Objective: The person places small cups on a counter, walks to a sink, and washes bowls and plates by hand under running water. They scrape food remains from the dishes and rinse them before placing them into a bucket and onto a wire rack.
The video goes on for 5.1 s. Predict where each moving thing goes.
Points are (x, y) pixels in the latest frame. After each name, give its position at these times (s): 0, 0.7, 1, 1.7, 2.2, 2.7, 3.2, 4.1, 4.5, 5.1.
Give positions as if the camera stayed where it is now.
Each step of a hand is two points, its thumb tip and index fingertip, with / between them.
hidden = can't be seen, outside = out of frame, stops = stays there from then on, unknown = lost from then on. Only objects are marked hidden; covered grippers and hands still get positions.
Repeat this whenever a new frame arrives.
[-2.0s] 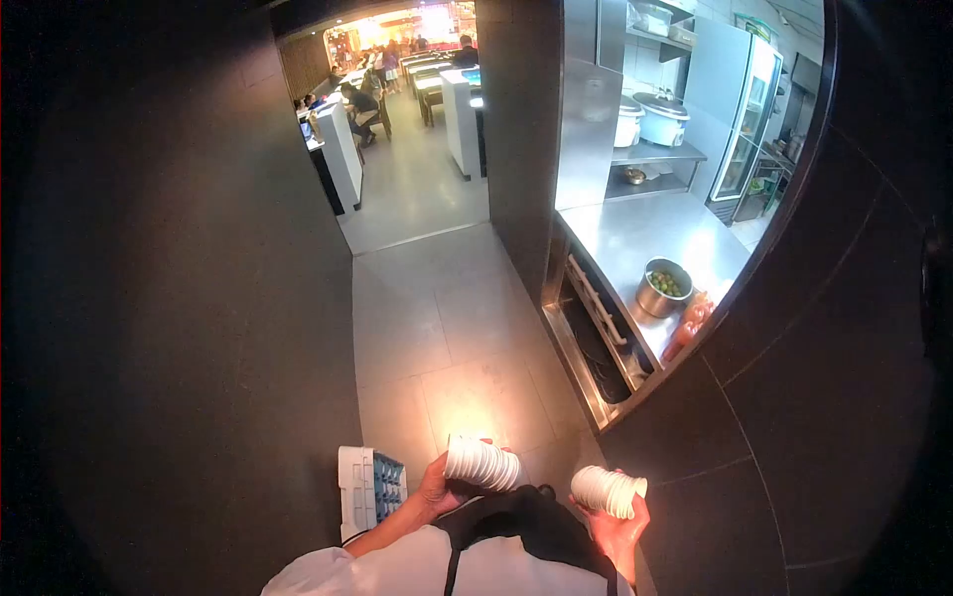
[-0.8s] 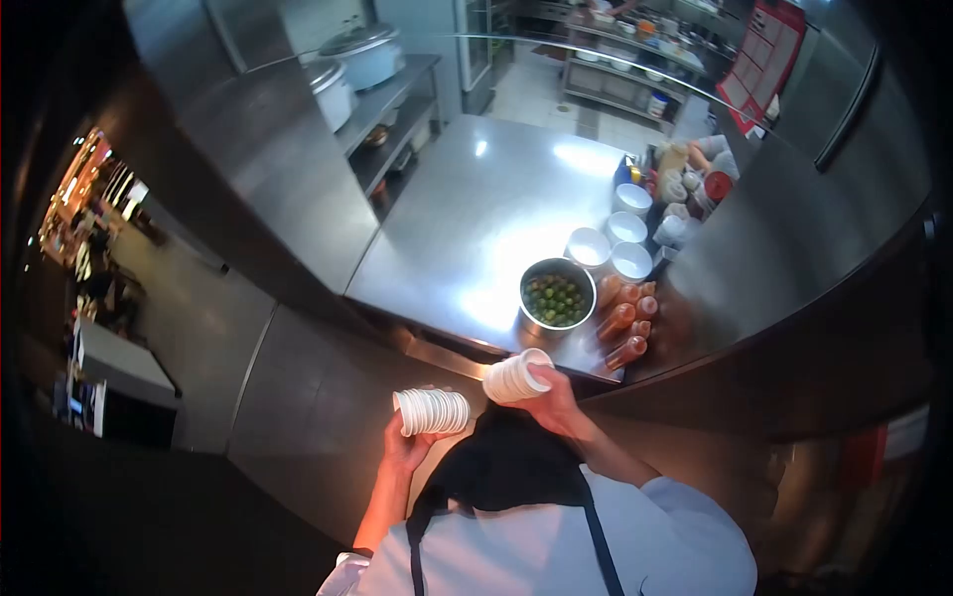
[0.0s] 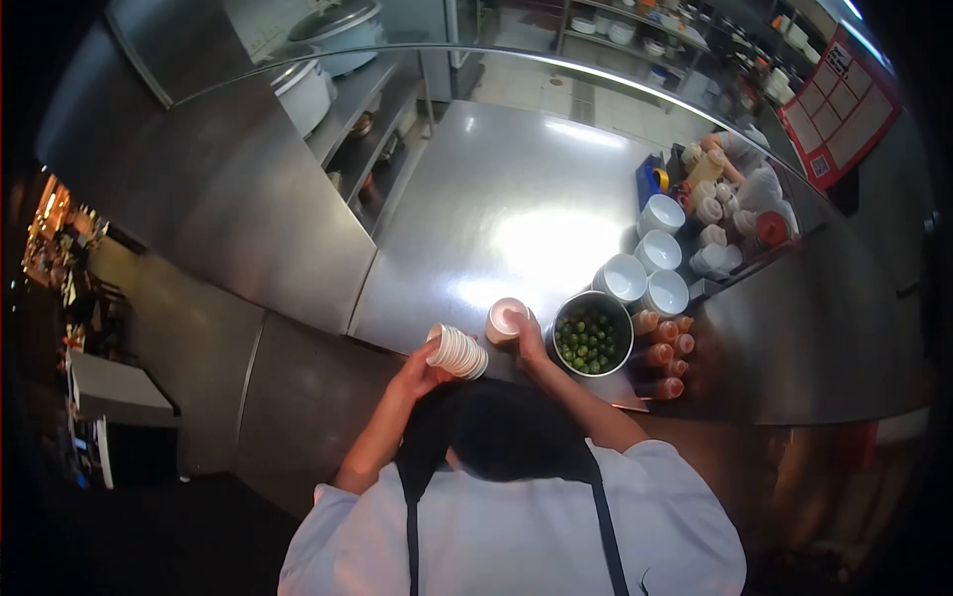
stack of small white cups: (505, 320) (496, 294) (482, 289) (485, 286) (505, 259) (532, 263) (555, 251) (591, 237) (618, 245) (618, 245)
short stack of small white cups: hidden hidden hidden hidden (500, 300) (500, 300) (500, 300) (500, 300) (492, 305) (560, 233)
stack of small white cups: (457, 353) (458, 315) (456, 316) (430, 322) (431, 322) (423, 322) (419, 322) (414, 324) (415, 326) (410, 336)
left hand: (441, 335)/(463, 332) (446, 295)/(470, 301) (440, 295)/(464, 301) (412, 309)/(433, 307) (414, 308)/(432, 307) (404, 309)/(424, 306) (399, 309)/(419, 305) (392, 313)/(413, 305) (392, 316)/(413, 308) (384, 327)/(408, 317)
right hand: (509, 312)/(506, 306) (500, 296)/(519, 275) (487, 302)/(491, 261) (493, 305)/(490, 269) (508, 278)/(512, 241) (536, 278)/(531, 243) (555, 251)/(555, 245) (577, 241)/(586, 231) (497, 319)/(474, 290) (556, 231)/(560, 228)

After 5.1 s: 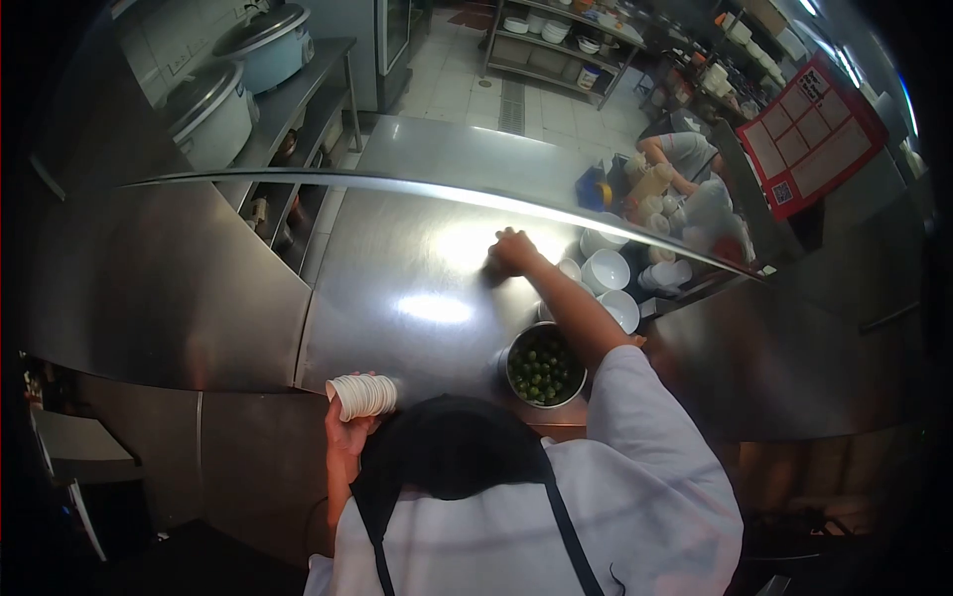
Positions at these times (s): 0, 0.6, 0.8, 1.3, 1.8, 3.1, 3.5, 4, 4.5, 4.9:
short stack of small white cups: (502, 259) (568, 245) stops
stack of small white cups: (362, 396) (371, 393) (370, 392) (383, 386) (382, 387) (417, 377) (422, 385) (422, 415) (417, 448) (416, 443)
short stack of small white cups: hidden hidden hidden hidden hidden hidden (455, 327) (470, 291) (470, 271) (544, 217)
left hand: (334, 391)/(356, 375) (345, 388)/(366, 371) (347, 384)/(368, 369) (359, 378)/(379, 366) (360, 378)/(379, 366) (399, 354)/(421, 369) (417, 383)/(427, 369) (413, 417)/(414, 397) (411, 452)/(408, 430) (409, 447)/(404, 425)
right hand: (498, 260)/(501, 256) (557, 255)/(560, 252) (552, 263)/(552, 261) (545, 259)/(544, 260) (552, 259)/(552, 262) (422, 390)/(410, 351) (451, 329)/(445, 309) (467, 304)/(463, 272) (471, 264)/(463, 258) (537, 215)/(534, 209)

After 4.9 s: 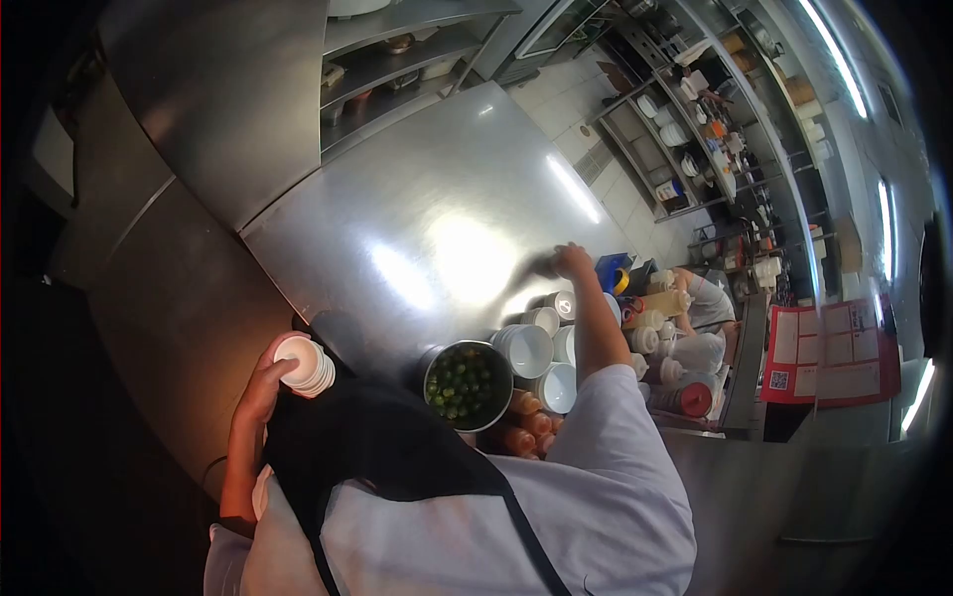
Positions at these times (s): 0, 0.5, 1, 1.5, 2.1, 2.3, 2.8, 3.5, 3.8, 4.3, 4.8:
stack of small white cups: (304, 365) (309, 365) (331, 370) (368, 318) (487, 280) (492, 294) (512, 310) stops
short stack of small white cups: (558, 262) (585, 263) (590, 289) (590, 289) (590, 289) (590, 289) (590, 289) (590, 288) (577, 289) stops
left hand: (296, 363)/(307, 340) (300, 362)/(311, 340) (341, 342)/(345, 335) (369, 316)/(357, 289) (365, 315)/(363, 298) (344, 320)/(345, 307) (327, 324)/(330, 315) (313, 324)/(316, 316) (303, 326)/(306, 318) (275, 354)/(277, 345) (268, 355)/(270, 346)
right hand: (554, 256)/(555, 250) (577, 255)/(584, 251) (336, 399)/(329, 337) (367, 352)/(373, 303) (483, 297)/(487, 265) (491, 312)/(491, 284) (511, 312)/(520, 289) (559, 288)/(565, 287) (572, 295)/(570, 288) (580, 282)/(584, 268) (566, 282)/(574, 268)

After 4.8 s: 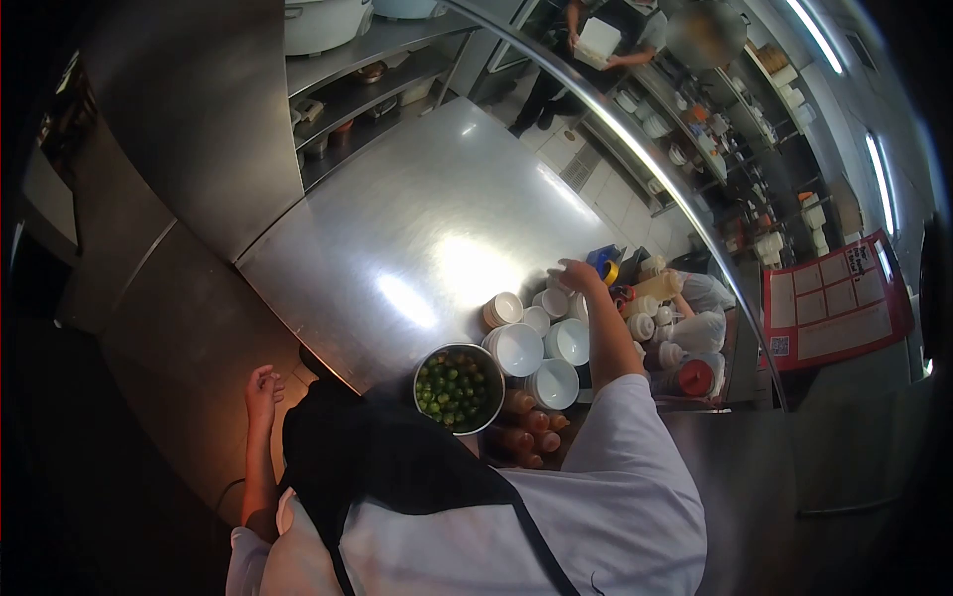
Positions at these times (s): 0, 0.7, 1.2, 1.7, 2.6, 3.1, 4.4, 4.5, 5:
left hand: (269, 375)/(271, 367) (270, 389)/(269, 380) (272, 376)/(274, 366) outside (415, 548)/(421, 539) outside unknown
right hand: (553, 279)/(560, 265) (551, 289)/(563, 271) (568, 256)/(585, 257) (417, 443)/(416, 437) outside outside unknown

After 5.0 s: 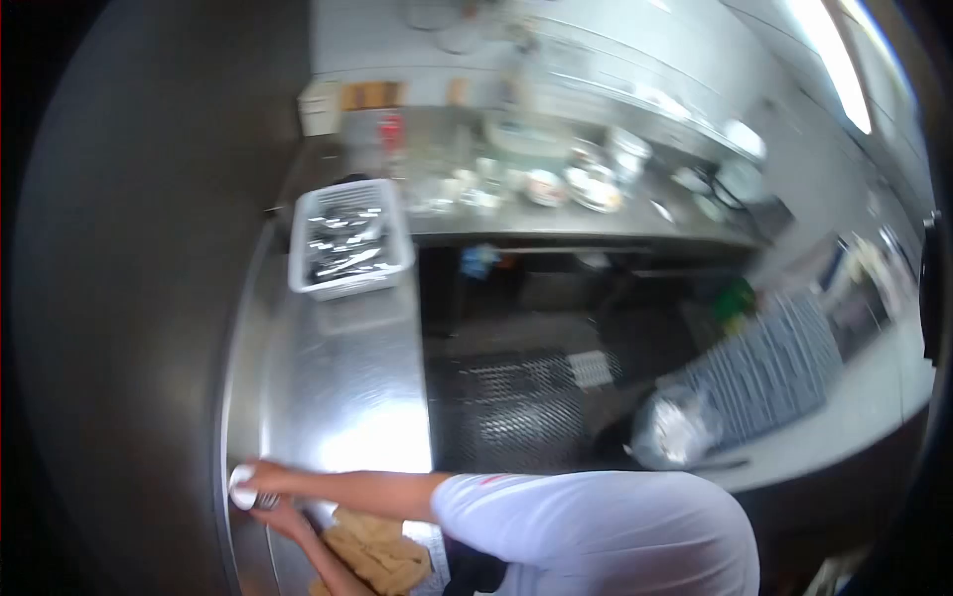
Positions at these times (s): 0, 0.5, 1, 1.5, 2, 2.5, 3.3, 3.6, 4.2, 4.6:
stack of small white cups: (250, 489) (321, 474) (683, 576) outside hidden hidden hidden hidden hidden hidden
left hand: (278, 482)/(252, 486) (327, 483)/(309, 479) (666, 583)/(674, 561) outside unknown
right hand: (245, 476)/(243, 458) (319, 473)/(306, 459) (711, 581)/(689, 574) outside unknown

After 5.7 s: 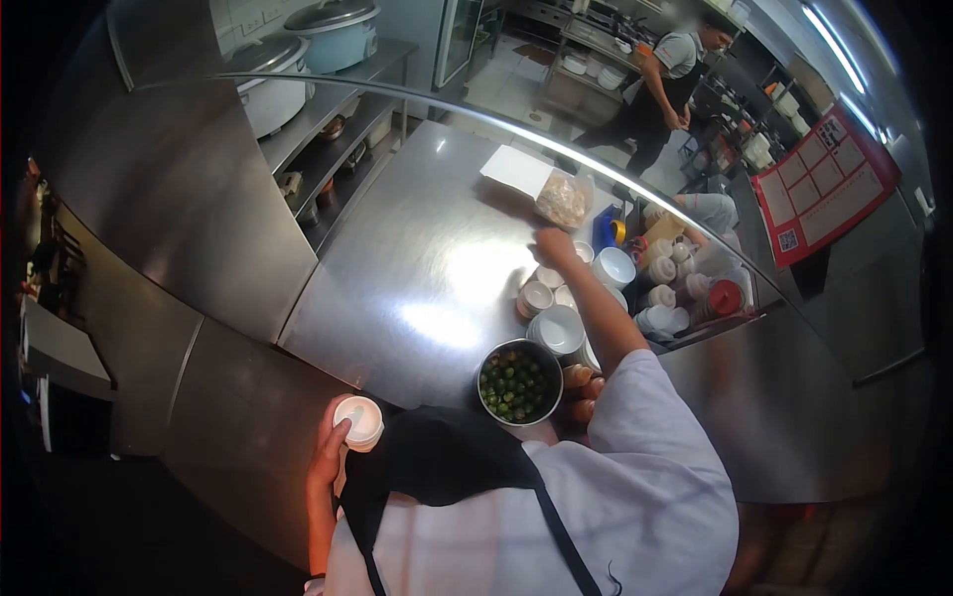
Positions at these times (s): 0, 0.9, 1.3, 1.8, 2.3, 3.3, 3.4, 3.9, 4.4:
stack of small white cups: (357, 422) (379, 371) (398, 339) (462, 262) (551, 247) stops
left hand: (347, 422)/(354, 401) (362, 358)/(376, 359) (386, 329)/(393, 321) (316, 393)/(326, 384) (309, 426)/(316, 418) (321, 422)/(323, 415) stops
right hand: (526, 247)/(534, 244) (382, 394)/(366, 351) (405, 353)/(392, 315) (459, 261)/(457, 241) (544, 242)/(543, 231) (564, 247)/(567, 234) (564, 266)/(570, 257) (562, 297)/(571, 280) (558, 296)/(572, 283)

